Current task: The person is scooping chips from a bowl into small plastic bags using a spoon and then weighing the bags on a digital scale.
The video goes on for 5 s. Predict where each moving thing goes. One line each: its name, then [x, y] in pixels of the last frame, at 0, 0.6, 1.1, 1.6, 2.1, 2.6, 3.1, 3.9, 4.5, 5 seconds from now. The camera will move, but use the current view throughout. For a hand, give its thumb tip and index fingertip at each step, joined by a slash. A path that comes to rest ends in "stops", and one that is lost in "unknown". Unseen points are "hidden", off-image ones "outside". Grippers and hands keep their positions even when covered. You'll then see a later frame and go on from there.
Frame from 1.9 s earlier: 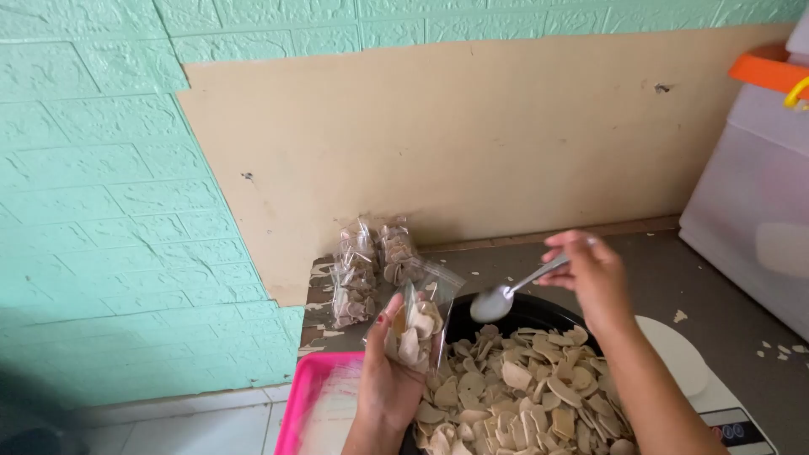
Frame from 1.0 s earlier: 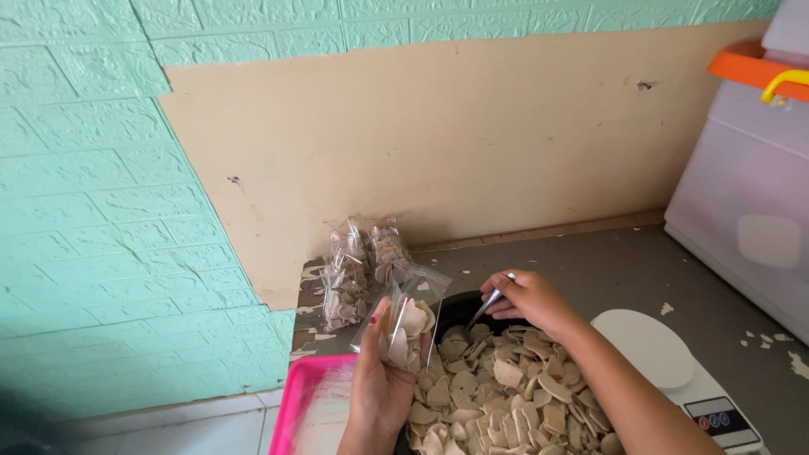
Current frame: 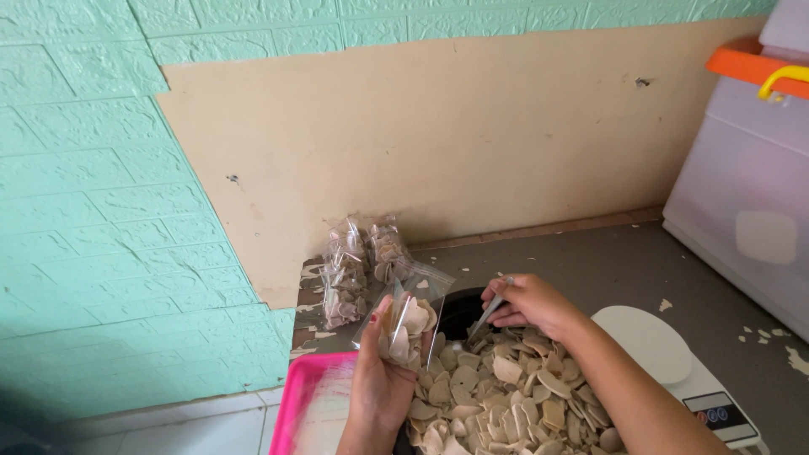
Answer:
metal spoon: [484, 317] [472, 327] [484, 312] [510, 278] [516, 248] [506, 284] [482, 308] [485, 308] stops
clear plastic bag of chips: [408, 322] [410, 321] [408, 321] [430, 330] [409, 327] [388, 316] stops
left hand: [375, 317]/[389, 298] [376, 316]/[392, 296] [374, 317]/[387, 299] [405, 315]/[421, 300] [376, 312]/[409, 300] [382, 323]/[390, 305] [375, 322]/[387, 305] [376, 322]/[389, 305] stops
right hand: [492, 282]/[485, 299] [484, 283]/[476, 300] [508, 264]/[496, 276] [558, 232]/[540, 237] [591, 222]/[566, 225] [524, 249]/[511, 254] [501, 263]/[493, 278] [499, 268]/[491, 288] [504, 270]/[497, 288] [496, 280]/[489, 297]

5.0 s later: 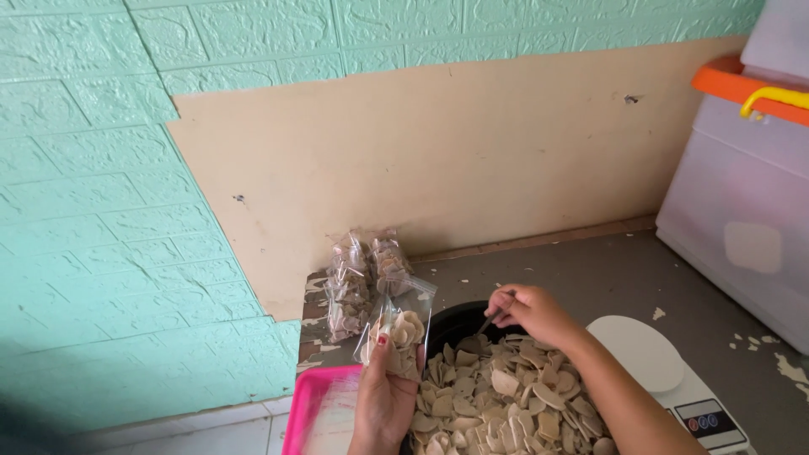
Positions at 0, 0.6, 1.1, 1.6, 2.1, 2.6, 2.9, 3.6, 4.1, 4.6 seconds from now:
metal spoon: [488, 322] [484, 321] [481, 331] [484, 322] [484, 325] [487, 327] [492, 322] [465, 257] [435, 283] [430, 259]
left hand: [385, 340]/[397, 324] [387, 343]/[397, 331] [388, 344]/[401, 326] [386, 345]/[397, 327] [385, 344]/[399, 328] [387, 345]/[396, 335] [386, 342]/[400, 322] [375, 337]/[396, 320] [372, 334]/[393, 316] [368, 333]/[399, 313]
right hand: [495, 297]/[488, 313] [487, 296]/[481, 314] [481, 317]/[473, 334] [492, 296]/[485, 311] [497, 296]/[488, 313] [504, 291]/[495, 307] [513, 282]/[503, 298] [492, 205]/[482, 222] [446, 247]/[437, 260] [468, 236]/[455, 235]

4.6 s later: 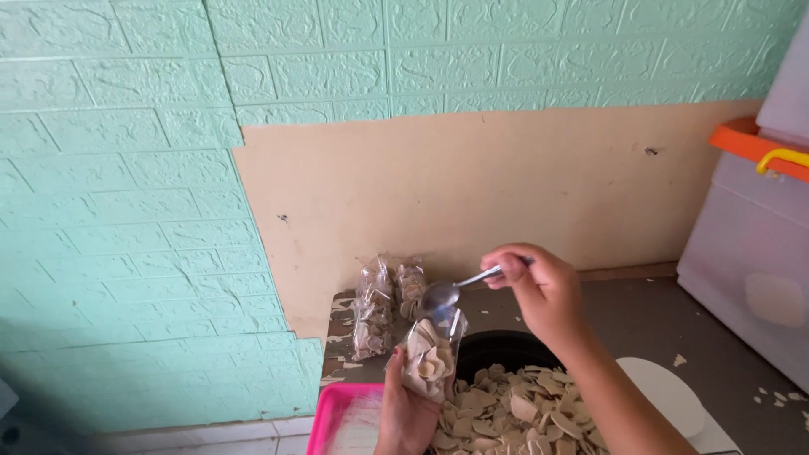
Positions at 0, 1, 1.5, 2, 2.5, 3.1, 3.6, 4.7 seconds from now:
clear plastic bag of chips: [430, 355] [425, 359] [434, 372] [502, 368] [690, 391] [661, 387] stops
left hand: [400, 349]/[429, 333] [399, 352]/[426, 335] [410, 350]/[439, 348] [410, 353]/[431, 341] [403, 359]/[420, 347] [403, 357]/[423, 349] [402, 361]/[421, 354] [438, 358]/[458, 353]
right hand: [503, 264]/[491, 262] [466, 331]/[447, 315] [455, 382]/[446, 345] [526, 353]/[515, 353] [705, 369]/[721, 385] [697, 414]/[702, 416] outside [694, 363]/[685, 379]

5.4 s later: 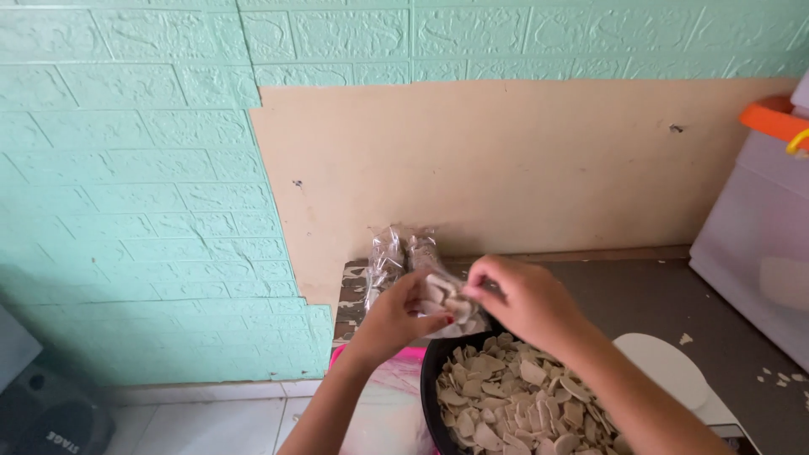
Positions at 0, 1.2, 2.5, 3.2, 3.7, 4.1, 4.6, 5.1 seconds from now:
metal spoon: hidden hidden hidden hidden hidden [555, 287] [614, 250] [577, 276]
clear plastic bag of chips: [446, 306] [378, 310] stops
clear plastic bag: hidden hidden hidden hidden hidden [458, 338] [516, 325] [511, 327]
left hand: [458, 327]/[438, 273] [377, 324]/[362, 297] [337, 365]/[343, 354] [391, 444]/[374, 409] unknown
right hand: [476, 293]/[473, 284] [483, 304]/[478, 301] [475, 312]/[468, 308] [475, 313]/[468, 308] [478, 312]/[470, 306] [595, 264]/[567, 267] [744, 264]/[699, 247] [714, 272]/[642, 255]

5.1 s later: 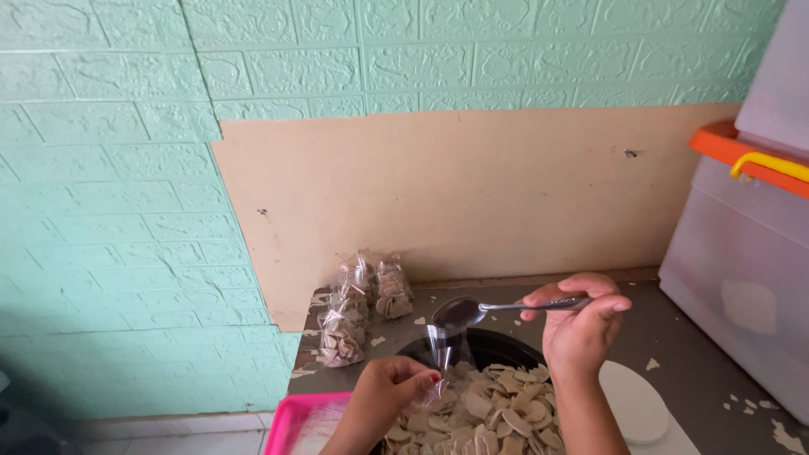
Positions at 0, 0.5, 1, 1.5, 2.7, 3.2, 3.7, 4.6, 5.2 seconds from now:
metal spoon: [503, 307] [512, 321] [498, 342] [500, 352] [506, 353] [487, 359] [482, 353] [447, 340] [436, 347]
clear plastic bag: [446, 360] [458, 377] [455, 379] [465, 368] [503, 386] [487, 388] [481, 383] [419, 348] [417, 350]
left hand: [440, 373]/[437, 387] [445, 393]/[445, 399] [453, 395]/[443, 403] [444, 369]/[456, 361] [514, 446]/[501, 446] unknown
right hand: [627, 304]/[566, 285] [620, 285]/[564, 276] [593, 292]/[535, 290] [556, 290]/[515, 302] [573, 283]/[537, 323] [562, 290]/[528, 325] [559, 287]/[527, 326] [488, 300]/[473, 316] [476, 313]/[463, 328]

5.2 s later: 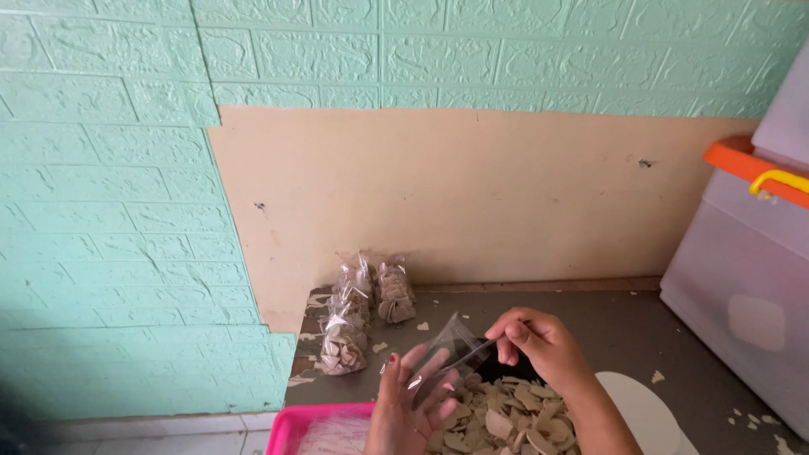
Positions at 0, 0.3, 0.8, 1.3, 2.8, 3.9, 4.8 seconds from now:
metal spoon: [463, 360] [470, 359] [515, 294] [484, 358] [503, 352] [508, 312] [484, 364]
clear plastic bag: [437, 361] [437, 359] [415, 355] [406, 362] stops
left hand: [395, 357]/[426, 348] [388, 355]/[421, 343] [368, 359]/[403, 346] [364, 363]/[397, 346] [365, 364]/[397, 347] [369, 362]/[406, 350] [367, 363]/[398, 349]
right hand: [509, 325]/[490, 340] [514, 325]/[497, 340] [610, 283]/[568, 288] [504, 307]/[496, 332] [530, 295]/[519, 327] [582, 289]/[551, 303] [506, 318]/[497, 345]

